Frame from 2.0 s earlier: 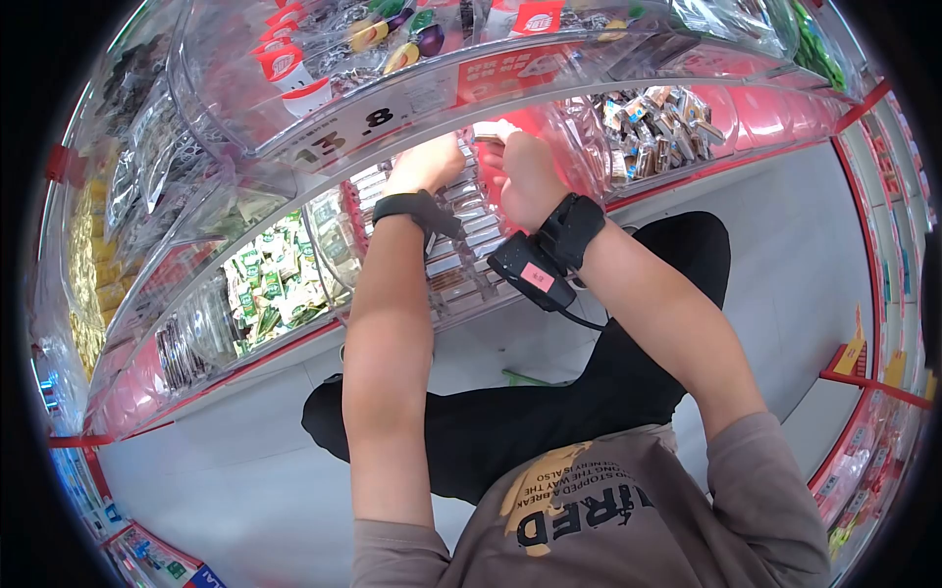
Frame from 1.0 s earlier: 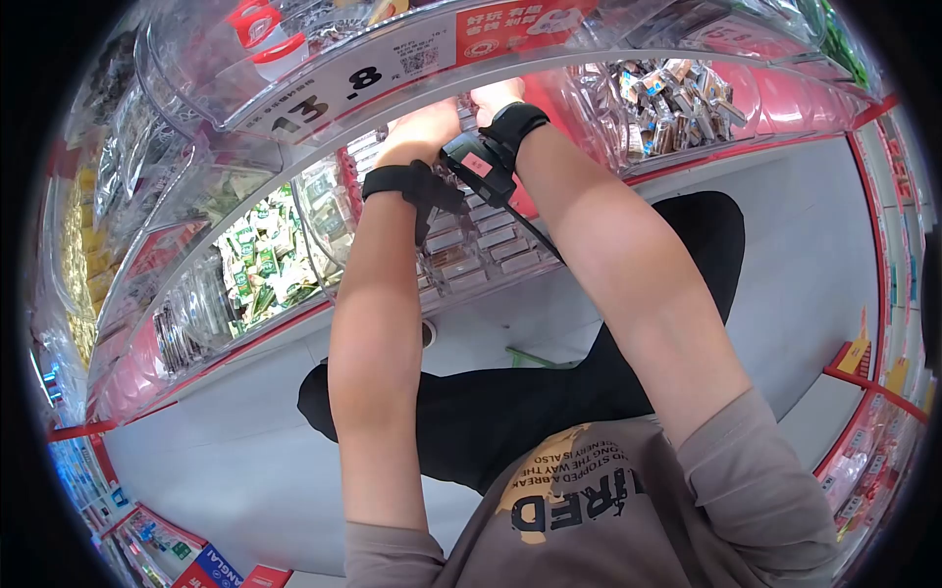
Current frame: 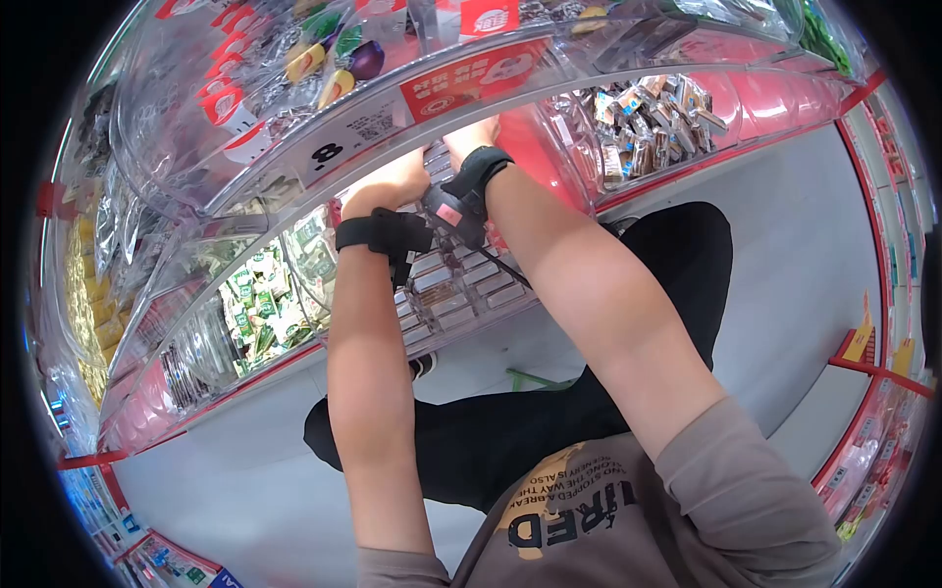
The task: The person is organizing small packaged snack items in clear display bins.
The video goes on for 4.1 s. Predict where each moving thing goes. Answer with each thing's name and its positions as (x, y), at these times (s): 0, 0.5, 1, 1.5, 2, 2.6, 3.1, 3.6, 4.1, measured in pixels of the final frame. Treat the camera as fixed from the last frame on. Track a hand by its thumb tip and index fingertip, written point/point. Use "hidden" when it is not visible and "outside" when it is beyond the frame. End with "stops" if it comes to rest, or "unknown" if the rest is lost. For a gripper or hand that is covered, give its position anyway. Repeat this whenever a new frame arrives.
left hand: (409, 163)/(427, 132) (406, 163)/(428, 132) (404, 168)/(429, 138) (406, 172)/(427, 138) (404, 155)/(408, 144) (398, 134)/(384, 130) (428, 159)/(401, 125) (447, 158)/(420, 119) (461, 164)/(427, 129)
right hand: (448, 99)/(458, 107) (444, 105)/(457, 108) (438, 112)/(452, 112) (438, 106)/(450, 105) (425, 110)/(436, 115) (429, 107)/(444, 117) (443, 121)/(443, 151) (437, 143)/(429, 173) (640, 190)/(608, 180)

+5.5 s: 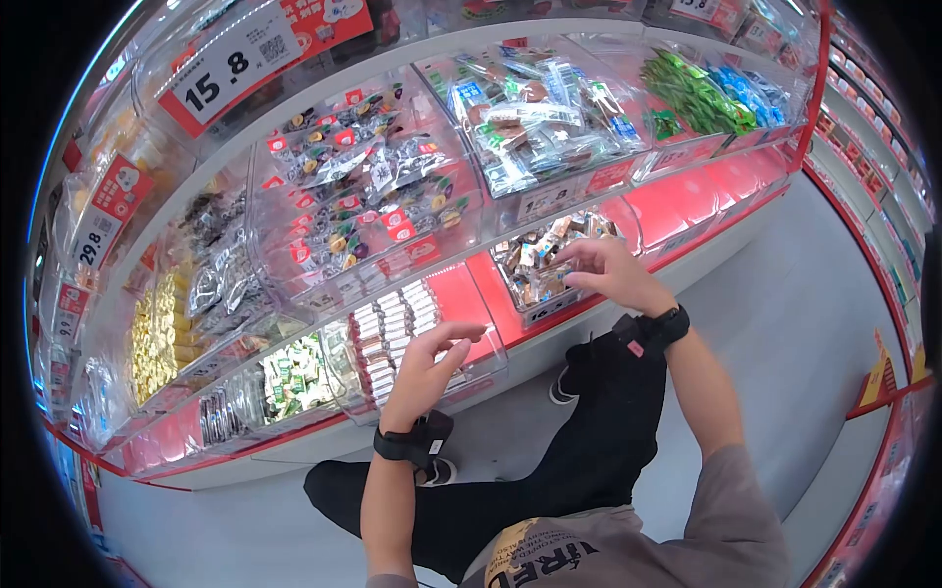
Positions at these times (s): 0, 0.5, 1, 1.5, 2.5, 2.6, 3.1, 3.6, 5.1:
small brown wrapped snack bar: (565, 266) (467, 320) (479, 341) (486, 353) hidden hidden (489, 369) stops
small brown wrapped snack bar: hidden hidden hidden hidden hidden hidden (507, 274) (481, 310) hidden
left hand: (466, 344)/(479, 329) (465, 333)/(457, 317) (480, 350)/(474, 334) (488, 359)/(479, 352) (495, 366)/(483, 364) (492, 364)/(486, 367) (479, 320)/(478, 308) (471, 309)/(480, 302) (488, 354)/(475, 344)
right hand: (568, 281)/(559, 263) (491, 319)/(482, 304) (526, 267)/(520, 263) (517, 288)/(514, 282) (515, 289)/(513, 285) (518, 285)/(515, 282) (518, 256)/(519, 256) (510, 269)/(511, 272) (517, 296)/(525, 293)

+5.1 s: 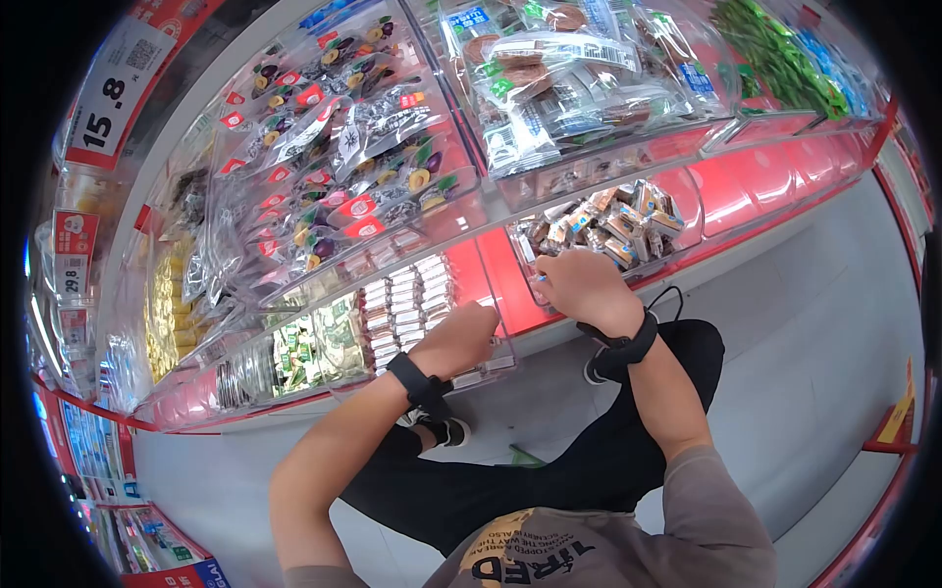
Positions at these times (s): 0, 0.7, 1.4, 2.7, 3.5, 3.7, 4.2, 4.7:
small brown wrapped snack bar: (542, 279) (545, 282) (482, 301) (589, 228) (566, 225) (577, 216) (575, 221) (503, 261)
left hand: (497, 350)/(484, 334) (493, 357)/(483, 347) (482, 314)/(486, 293) (603, 374)/(591, 332) (497, 356)/(480, 302) unknown
right hand: (539, 284)/(550, 279) (560, 305)/(538, 272) (520, 319)/(486, 292) (618, 203)/(617, 201) (573, 202)/(586, 196) (584, 193)/(597, 185) (581, 198)/(591, 191) (518, 255)/(513, 216)

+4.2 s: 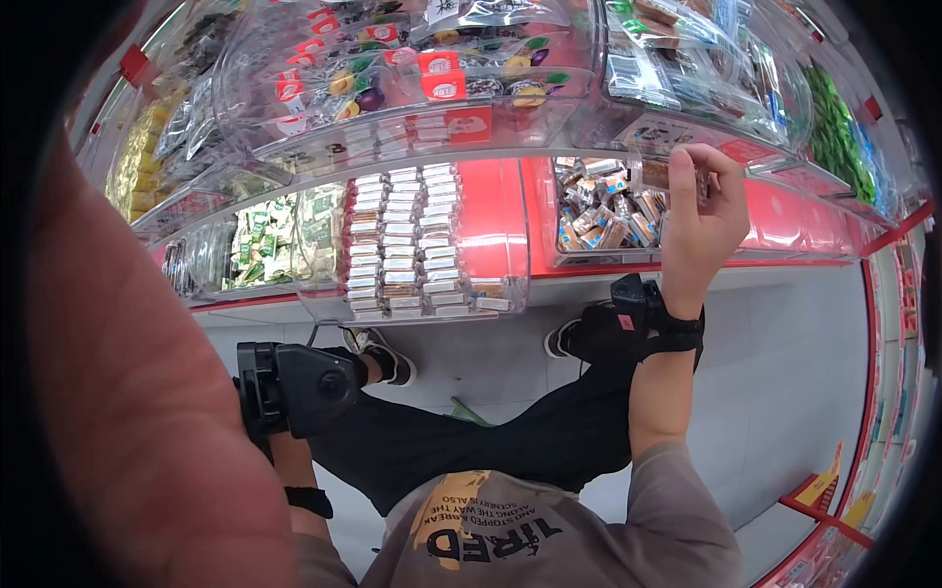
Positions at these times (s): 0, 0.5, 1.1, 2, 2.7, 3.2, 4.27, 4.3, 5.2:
small brown wrapped snack bar: (659, 175) (592, 182) (553, 219) (476, 241) (493, 258) hidden hidden hidden hidden
small brown wrapped snack bar: hidden hidden hidden hidden hidden hidden (622, 204) (621, 204) (520, 219)
right hand: (675, 156)/(683, 155) (611, 181)/(618, 142) (587, 209)/(584, 189) (672, 177)/(670, 173) (686, 178)/(684, 174) (644, 207)/(645, 201) (645, 190)/(649, 189) (645, 187)/(649, 187) (616, 203)/(614, 194)

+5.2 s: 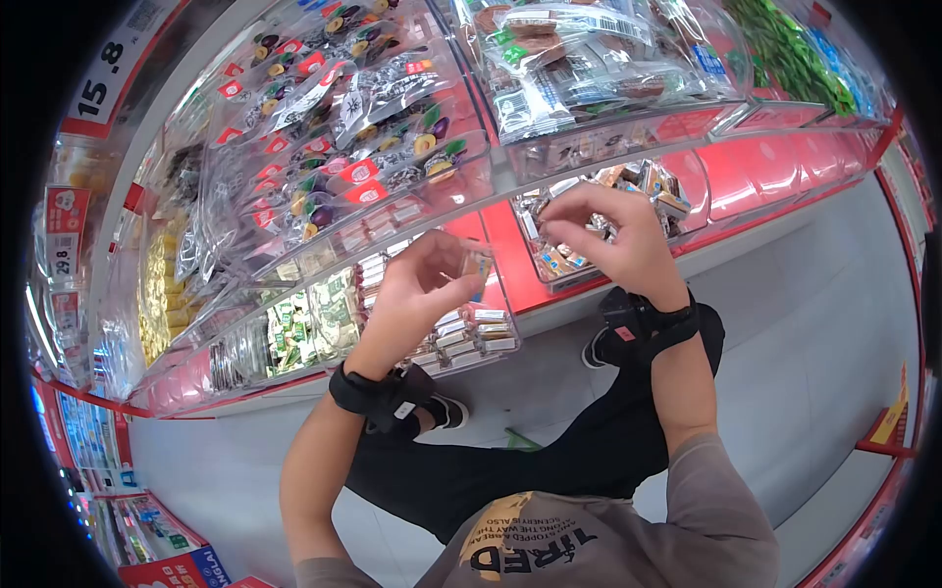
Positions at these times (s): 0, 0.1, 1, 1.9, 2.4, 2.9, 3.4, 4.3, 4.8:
small brown wrapped snack bar: hidden hidden hidden (550, 223) (514, 270) (470, 267) (483, 284) (482, 289) (488, 297)
left hand: (480, 282)/(471, 265) (469, 288)/(456, 278) (482, 321)/(475, 316) (483, 307)/(491, 288) (511, 291)/(508, 256) (459, 284)/(451, 266) (483, 289)/(476, 277) (478, 301)/(483, 285) (476, 316)/(486, 299)
right hand: (557, 232)/(553, 224) (568, 210)/(568, 204) (595, 222)/(588, 214) (571, 223)/(573, 218) (540, 261)/(540, 253) (605, 188)/(605, 178) (582, 220)/(583, 189) (591, 195)/(599, 194) (572, 231)/(581, 226)

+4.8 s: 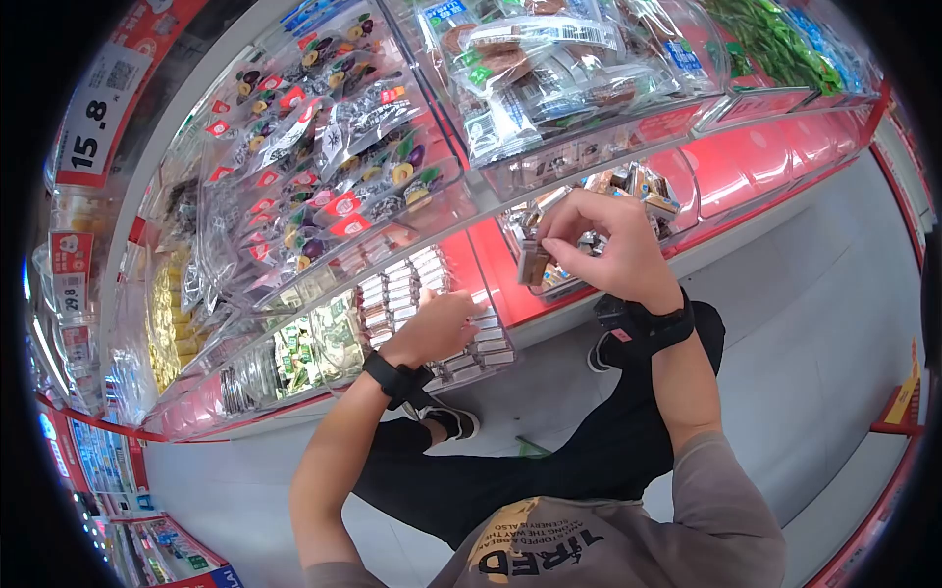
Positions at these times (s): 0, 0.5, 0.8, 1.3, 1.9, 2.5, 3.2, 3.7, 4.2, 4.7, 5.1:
small brown wrapped snack bar: (533, 263) (504, 270) (502, 263) (481, 282) (484, 297) (453, 283) (466, 286) (473, 291) (475, 294) (467, 278) (473, 283)
left hand: (472, 331)/(482, 314) (473, 320)/(479, 302) (461, 305)/(473, 290) (491, 312)/(472, 263) (471, 300)/(494, 286) (453, 291)/(444, 279) (468, 290)/(467, 270) (463, 286)/(470, 287) (476, 300)/(468, 300) (466, 283)/(474, 275) (468, 284)/(467, 275)
right hand: (552, 245)/(561, 240) (535, 251)/(539, 246) (533, 247)/(537, 241) (511, 257)/(511, 252) (501, 278)/(497, 274) (515, 260)/(508, 250) (530, 252)/(525, 242) (572, 238)/(574, 237) (557, 263)/(573, 255) stops

